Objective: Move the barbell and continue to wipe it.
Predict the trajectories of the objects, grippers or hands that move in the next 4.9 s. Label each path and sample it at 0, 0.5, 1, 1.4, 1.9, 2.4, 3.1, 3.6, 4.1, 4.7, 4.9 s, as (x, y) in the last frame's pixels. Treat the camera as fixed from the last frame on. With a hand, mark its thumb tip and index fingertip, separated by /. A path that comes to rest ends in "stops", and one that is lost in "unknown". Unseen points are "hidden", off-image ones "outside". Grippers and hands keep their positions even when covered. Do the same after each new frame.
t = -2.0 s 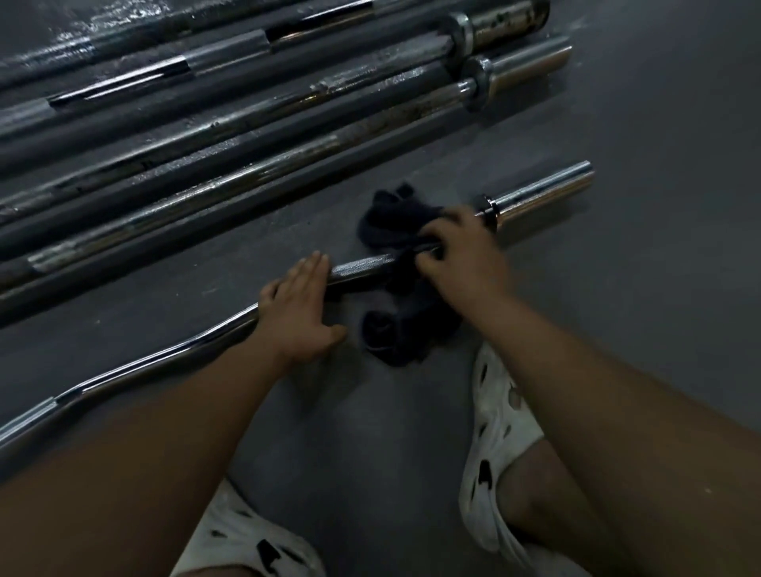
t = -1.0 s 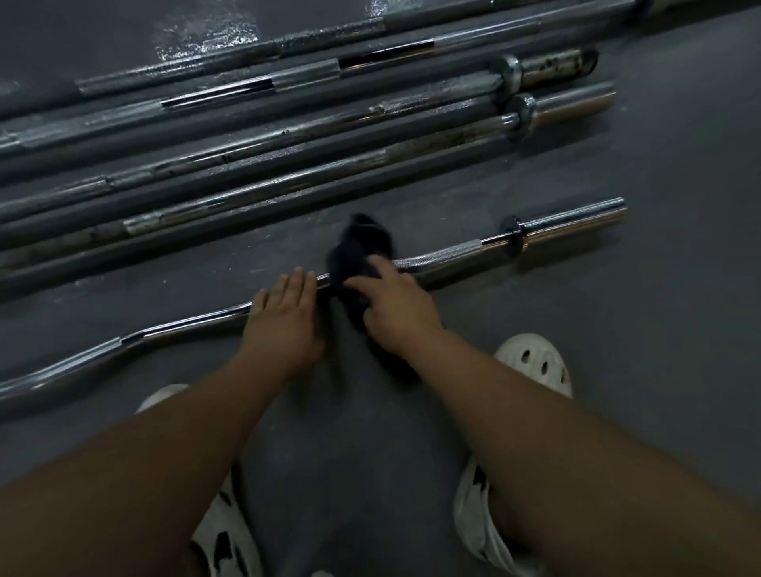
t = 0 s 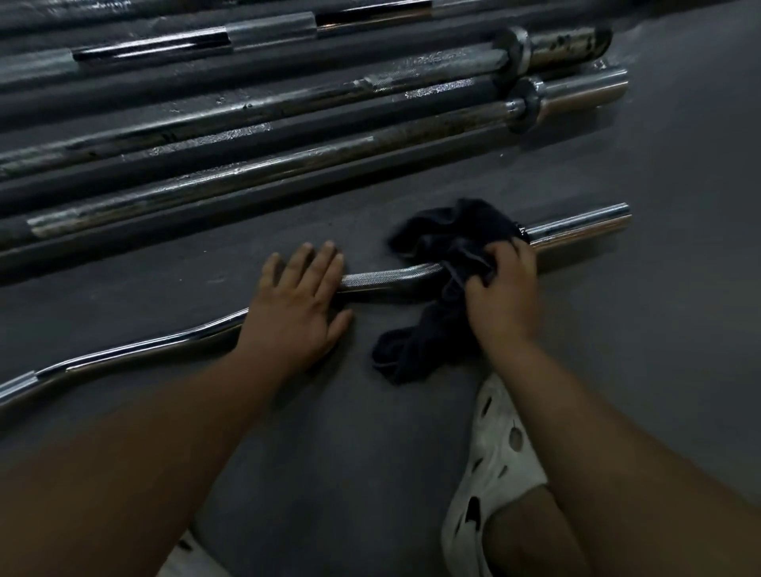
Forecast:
dark navy cloth: (446, 283) (435, 277) (410, 295) (398, 301) (453, 258) (434, 276) (456, 300) (434, 306) (381, 293) (444, 287) (390, 319)
chrome EZ curl barbell: (176, 339) (174, 338) (173, 340) (178, 339) (187, 336) (185, 339) (205, 332) stops
left hand: (348, 309)/(333, 259) (351, 307)/(331, 260) (350, 309)/(335, 257) (350, 309)/(335, 259) (345, 323)/(346, 263) (356, 352)/(352, 267) (356, 357)/(355, 268) (357, 353)/(356, 263) (356, 353)/(355, 270) (357, 356)/(354, 264) (351, 355)/(349, 266)
right hand: (474, 278)/(480, 255) (412, 292)/(417, 253) (432, 294)/(419, 264) (433, 287)/(415, 257) (469, 262)/(486, 214) (420, 307)/(441, 263) (454, 282)/(474, 238) (407, 340)/(416, 279) (373, 327)/(382, 297) (428, 299)/(434, 249) (405, 293)/(392, 257)

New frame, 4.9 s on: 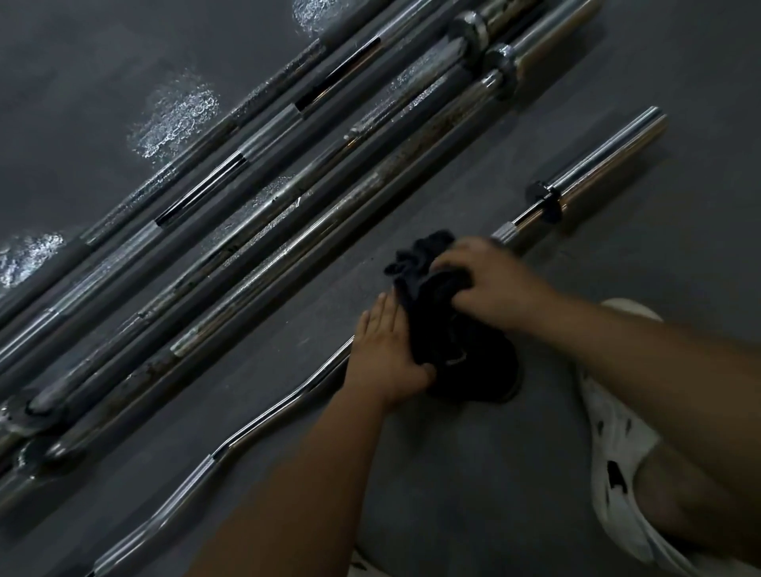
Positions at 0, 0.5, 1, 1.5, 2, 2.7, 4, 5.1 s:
dark navy cloth: (452, 321) (472, 298) (448, 262) (424, 303) (457, 258) (450, 298) (446, 297) (458, 309)
left hand: (432, 364)/(400, 289) (432, 362)/(402, 284) (433, 363)/(406, 286) (437, 360)/(413, 300) (431, 366)/(403, 283) (434, 364)/(406, 301) (432, 370)/(405, 315) (434, 362)/(403, 283)
right hand: (455, 293)/(432, 266) (461, 360)/(455, 313) (422, 308)/(446, 273) (443, 328)/(427, 291) (431, 282)/(451, 252) (467, 276)/(461, 242) (495, 236)/(513, 195) (457, 273)/(439, 252)

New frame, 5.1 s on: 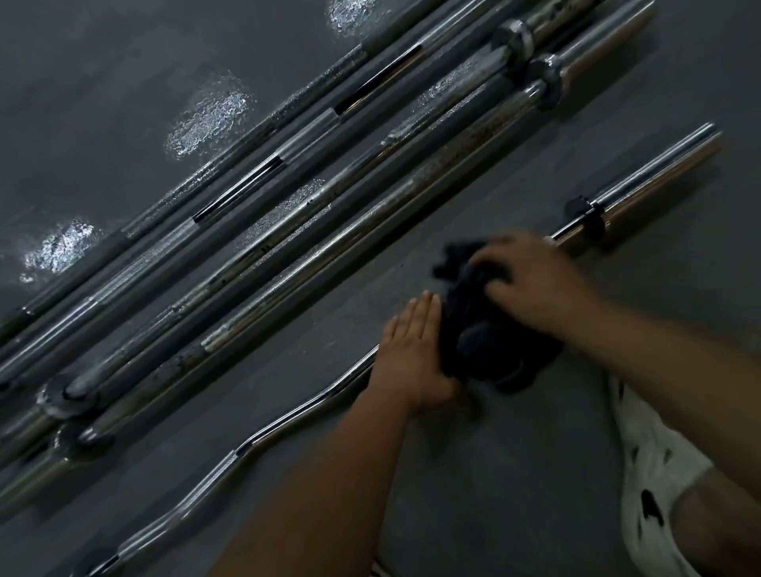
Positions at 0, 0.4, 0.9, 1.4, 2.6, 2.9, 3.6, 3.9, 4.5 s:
dark navy cloth: (490, 321) (491, 314) (473, 321) (381, 384) (393, 460) (407, 395) (386, 393) (386, 387) (347, 425)
chrome EZ curl barbell: (335, 387) (336, 388) (335, 387) (333, 390) (306, 471) (323, 411) (333, 390) (329, 393) (326, 390)
left hand: (462, 373)/(434, 291) (460, 374)/(433, 292) (453, 371)/(433, 291) (359, 420)/(328, 361) (293, 483)/(229, 413) (329, 456)/(295, 391) (336, 448)/(308, 382) (330, 449)/(302, 382) (334, 441)/(301, 378)
right hand: (491, 284)/(472, 262) (508, 278)/(492, 244) (475, 316)/(462, 270) (361, 393)/(334, 355) (403, 400)/(394, 335) (415, 340)/(417, 282) (399, 358)/(388, 323) (403, 344)/(395, 306) (352, 433)/(333, 373)

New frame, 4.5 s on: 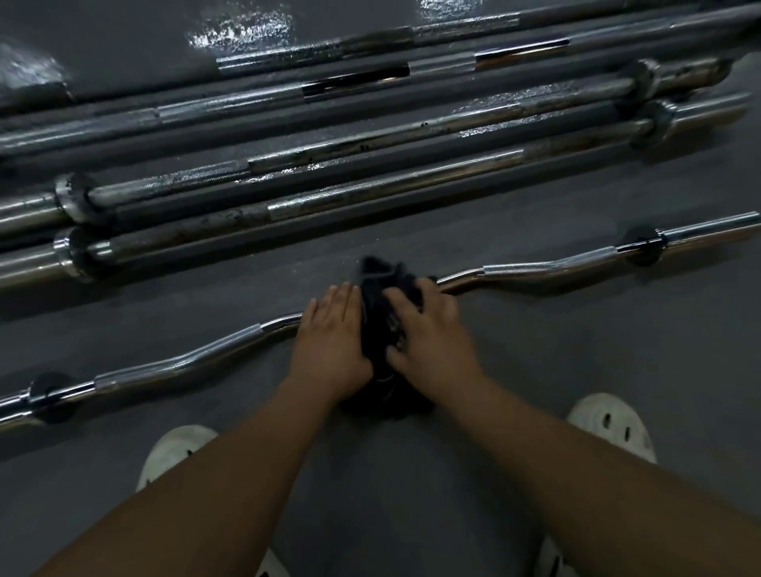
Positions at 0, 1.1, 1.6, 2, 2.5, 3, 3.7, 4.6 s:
dark navy cloth: (386, 339) (442, 303) (425, 292) (452, 283) (379, 290) (334, 336) (332, 331) (410, 294)
chrome EZ curl barbell: (375, 302) (382, 311) (363, 311) (372, 307) (368, 310) (364, 307) (362, 310) (358, 311)
left hand: (366, 351)/(353, 282) (311, 350)/(314, 299) (279, 339)/(315, 273) (279, 384)/(304, 310) (289, 392)/(300, 320) (289, 393)/(298, 319) (291, 391)/(298, 322) (294, 393)/(305, 303)
right hand: (388, 348)/(392, 288) (463, 287)/(461, 247) (414, 305)/(454, 249) (456, 298)/(478, 254) (385, 325)/(392, 278) (365, 360)/(346, 318) (361, 365)/(346, 320) (426, 300)/(444, 272)

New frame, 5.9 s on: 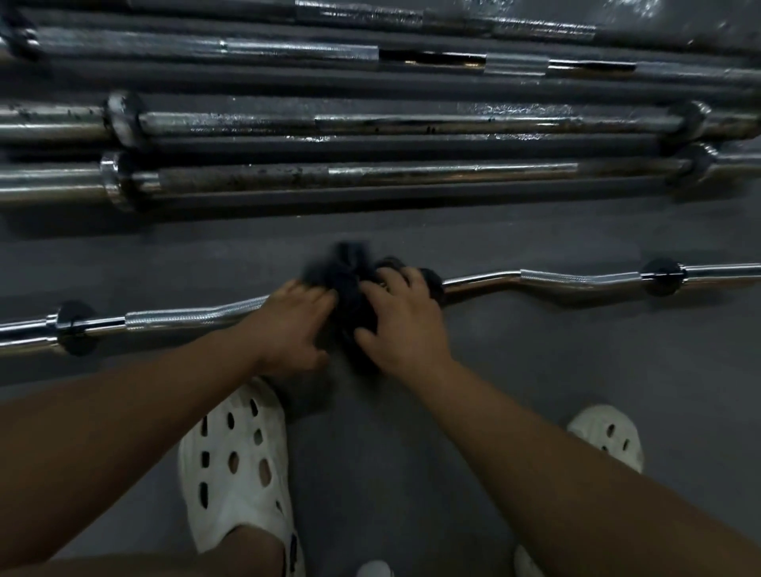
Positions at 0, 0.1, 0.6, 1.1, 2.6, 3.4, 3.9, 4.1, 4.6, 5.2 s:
dark navy cloth: (359, 300) (373, 301) (480, 286) (474, 296) (471, 297) (467, 296) (451, 302) (386, 323) (419, 309) (465, 293)
chrome EZ curl barbell: (398, 293) (396, 293) (402, 291) (401, 290) (400, 289) (417, 288) (414, 285) (409, 285) (410, 287) (407, 290)
left hand: (329, 357)/(339, 283) (329, 356)/(343, 279) (331, 358)/(350, 272) stops
right hand: (359, 324)/(364, 279) (383, 307)/(383, 260) (488, 290)/(510, 260) (475, 310)/(496, 276) (470, 299)/(503, 261) (474, 296)/(491, 254) (458, 293)/(467, 267) (403, 314)/(396, 254) (462, 275)/(469, 251) (441, 309)/(461, 273)

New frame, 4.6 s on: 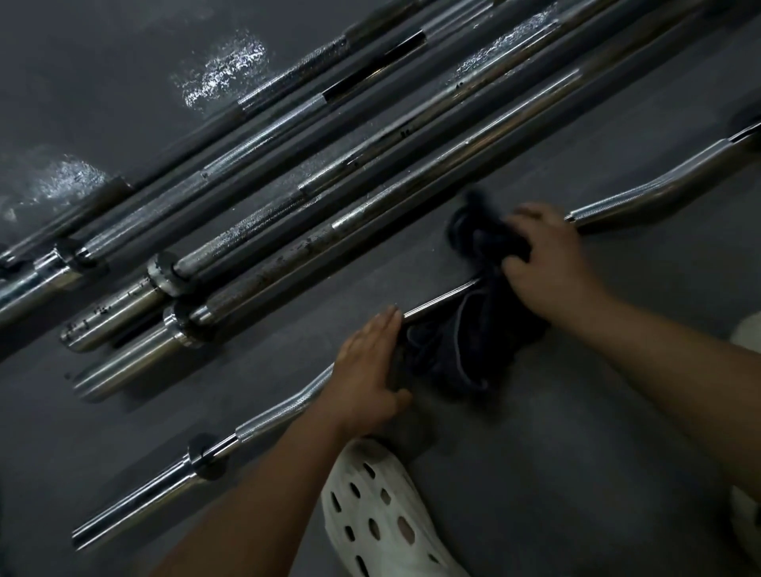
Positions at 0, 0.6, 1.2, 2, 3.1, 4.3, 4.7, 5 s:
dark navy cloth: (478, 309) (519, 269) (449, 339) (422, 342) (493, 293) (489, 305) (478, 306) (455, 309)
chrome EZ curl barbell: (458, 293) (456, 297) (455, 293) (454, 296) (451, 299) stops
right hand: (504, 257)/(501, 226) (502, 296)/(504, 251) (456, 332)/(432, 266) (424, 335)/(407, 292) (519, 285)/(508, 235) (506, 307)/(471, 247) (494, 305)/(453, 256) (440, 329)/(414, 293)

